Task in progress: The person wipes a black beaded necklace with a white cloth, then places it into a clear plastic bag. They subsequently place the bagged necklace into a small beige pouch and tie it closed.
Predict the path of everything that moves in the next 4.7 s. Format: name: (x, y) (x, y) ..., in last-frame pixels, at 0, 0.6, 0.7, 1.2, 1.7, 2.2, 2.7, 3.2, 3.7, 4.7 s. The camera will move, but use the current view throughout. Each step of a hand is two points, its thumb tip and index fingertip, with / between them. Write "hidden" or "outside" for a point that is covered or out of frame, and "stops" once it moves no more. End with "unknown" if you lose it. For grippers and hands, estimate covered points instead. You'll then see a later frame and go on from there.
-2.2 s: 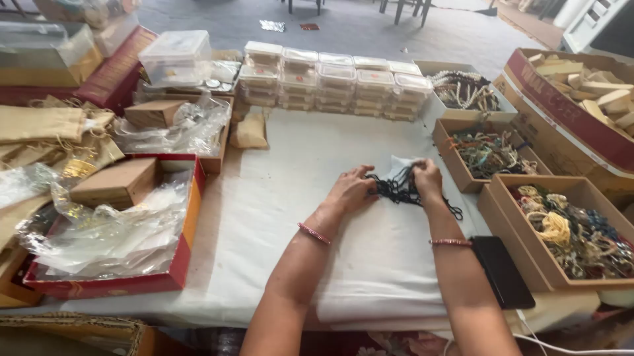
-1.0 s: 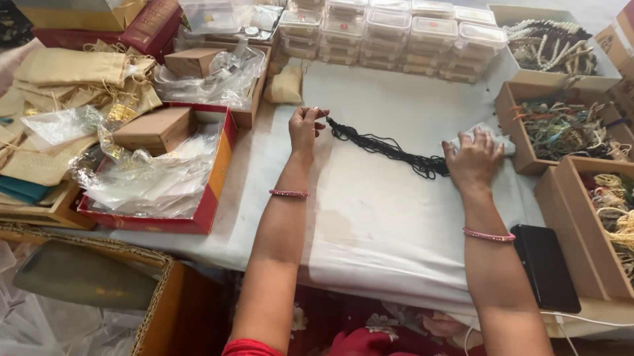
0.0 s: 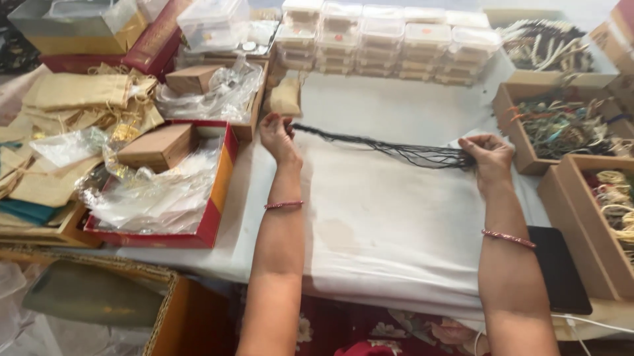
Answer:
black beaded necklace: (381, 147) (366, 147) (366, 145) (364, 128) (393, 127) (380, 126) (378, 127) (381, 125) (394, 127) (393, 128)
white cloth: (477, 144) (454, 127) (424, 158) (433, 117) (338, 109) (396, 125) (392, 106) (441, 119) (364, 116) (376, 117)
left hand: (280, 114)/(276, 114) (289, 117)/(287, 110) (296, 119)/(290, 112) (292, 117)/(287, 115) (313, 117)/(299, 119) (315, 123)/(303, 122) (315, 129)/(304, 122) (313, 128)/(307, 124) (316, 127)/(313, 122) (320, 132)/(316, 127)
right hand: (462, 140)/(469, 137) (451, 136)/(459, 124) (428, 157)/(423, 143) (441, 120)/(448, 111) (338, 112)/(345, 97) (399, 133)/(400, 122) (399, 121)/(389, 99) (441, 131)/(438, 126) (357, 148)/(356, 125) (366, 133)/(366, 110)

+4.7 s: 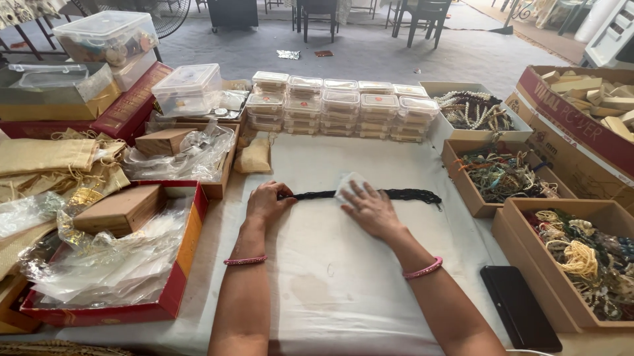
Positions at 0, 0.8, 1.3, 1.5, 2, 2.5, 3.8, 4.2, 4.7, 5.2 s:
black beaded necklace: (367, 194) (371, 195) (368, 196) (369, 197) (362, 194) (331, 192) (356, 194) (364, 195) (345, 195) (333, 194)
white cloth: (350, 187) (331, 187) (402, 186) (414, 180) (374, 186) (369, 186) (355, 169) (382, 185) (383, 174) (409, 183)
left hand: (295, 201)/(291, 196) (297, 203)/(291, 198) (299, 203)/(292, 199) (303, 206)/(295, 199) (292, 192)/(289, 189) (255, 185)/(251, 179) (295, 200)/(293, 194) (297, 202)/(294, 196) (273, 185)/(270, 184) (249, 183)/(248, 179)
right hand: (341, 201)/(340, 178) (338, 208)/(330, 190) (400, 193)/(398, 195) (413, 188)/(414, 186) (378, 195)/(376, 190) (369, 202)/(364, 196) (364, 188)/(356, 175) (388, 191)/(387, 190) (397, 191)/(382, 182) (397, 203)/(400, 192)

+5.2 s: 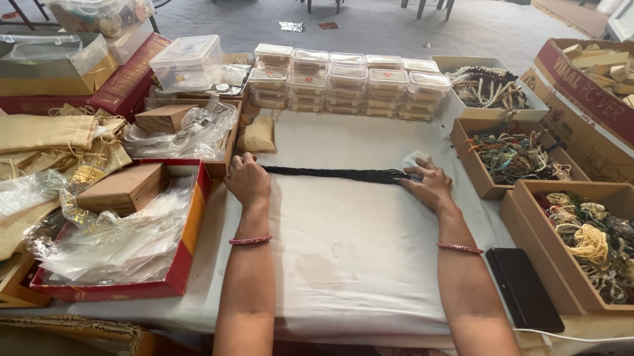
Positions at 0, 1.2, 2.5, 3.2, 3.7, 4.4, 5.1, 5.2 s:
black beaded necklace: (339, 174) (366, 177) (365, 176) (372, 180) (379, 183) (378, 180) stops
white cloth: (416, 162) (460, 151) (417, 169) (385, 170) (379, 150) (373, 160) (374, 166) (388, 164)
left hand: (253, 162)/(252, 159) (290, 170)/(279, 172) (291, 174)/(284, 174) (301, 186)/(299, 179) (314, 196)/(311, 182) (308, 191)/(311, 182) stops
right hand: (404, 183)/(406, 171) (457, 168)/(458, 160) (426, 171)/(420, 170) (394, 176)/(386, 173) (392, 164)/(383, 148) (384, 176)/(376, 159) (377, 178)/(369, 166) (389, 176)/(387, 166)

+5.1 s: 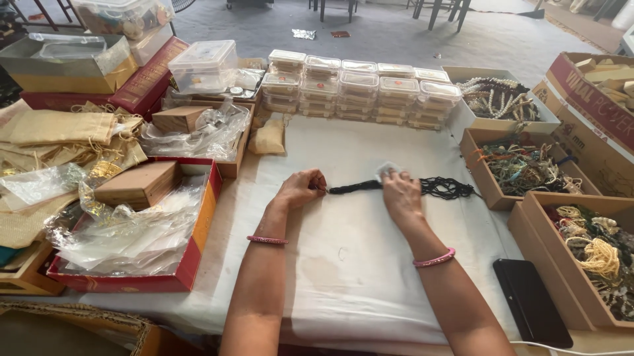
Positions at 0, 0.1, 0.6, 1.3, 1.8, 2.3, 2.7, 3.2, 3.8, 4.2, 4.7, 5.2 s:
black beaded necklace: (388, 185) (392, 185) (400, 185) (386, 185) (355, 176) (350, 180) (325, 179) (333, 180) (333, 179) (337, 178) (355, 173) (352, 178)
white cloth: (388, 173) (403, 172) (352, 179) (362, 179) (395, 157) (399, 170) (355, 170) (408, 173) (397, 173) (442, 173) (442, 162) (439, 178)
left hand: (324, 194)/(323, 187) (324, 193)/(324, 187) (330, 196)/(327, 188) (310, 168)/(310, 165) (279, 163)/(277, 158) (304, 173)/(310, 175) (296, 176)/(306, 165) (305, 178)/(314, 176) (308, 179)/(300, 176) (269, 163)/(266, 165) (299, 172)/(292, 166) (331, 181)/(321, 165)
right hand: (391, 185)/(384, 173) (404, 184)/(401, 173) (357, 192)/(341, 183) (372, 188)/(355, 186) (404, 173)/(390, 164) (404, 181)/(391, 175) (369, 184)/(351, 175) (414, 183)/(406, 172) (399, 180)/(394, 177) (407, 181)/(409, 170) (431, 160)/(441, 161) (398, 173)/(404, 159)

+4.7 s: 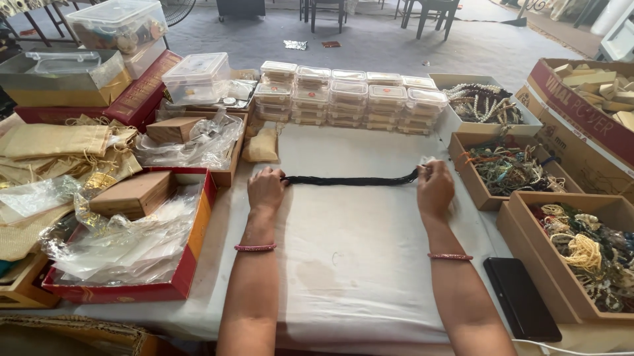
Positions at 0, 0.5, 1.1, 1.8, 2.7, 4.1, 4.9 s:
black beaded necklace: (345, 181) (342, 187) (338, 189) (322, 184) (359, 177) (348, 183) (340, 187)
white cloth: (430, 168) (428, 184) (353, 174) (354, 177) (339, 182) (368, 171) (348, 170)
left hand: (289, 182)/(283, 176) (321, 190)/(310, 174) (312, 191)/(305, 185) (282, 193)/(279, 184) (315, 191)/(315, 183) (316, 190)/(310, 187) (309, 200)/(308, 189)
right hand: (420, 166)/(429, 166) (387, 180)/(393, 166) (370, 191)/(352, 181) (365, 196)/(345, 189) (359, 192)/(334, 184) (380, 182)/(368, 172) (362, 183)/(348, 168)

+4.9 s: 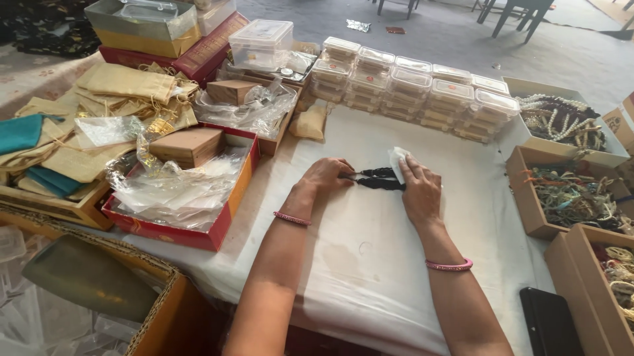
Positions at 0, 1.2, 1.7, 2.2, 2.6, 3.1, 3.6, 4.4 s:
black beaded necklace: (386, 179) (408, 181) (397, 180) (401, 181) (400, 181) (396, 180) (401, 179) (391, 180)
white cloth: (399, 163) (375, 167) (427, 172) (392, 170) (414, 163) (418, 173) (376, 171) (401, 174)
right hand: (412, 179)/(400, 161) (387, 186)/(369, 173) (431, 183)/(424, 166) (403, 186)/(390, 171) (418, 177)/(414, 162) (428, 186)/(417, 173) (384, 187)/(372, 171) (414, 185)/(397, 173)

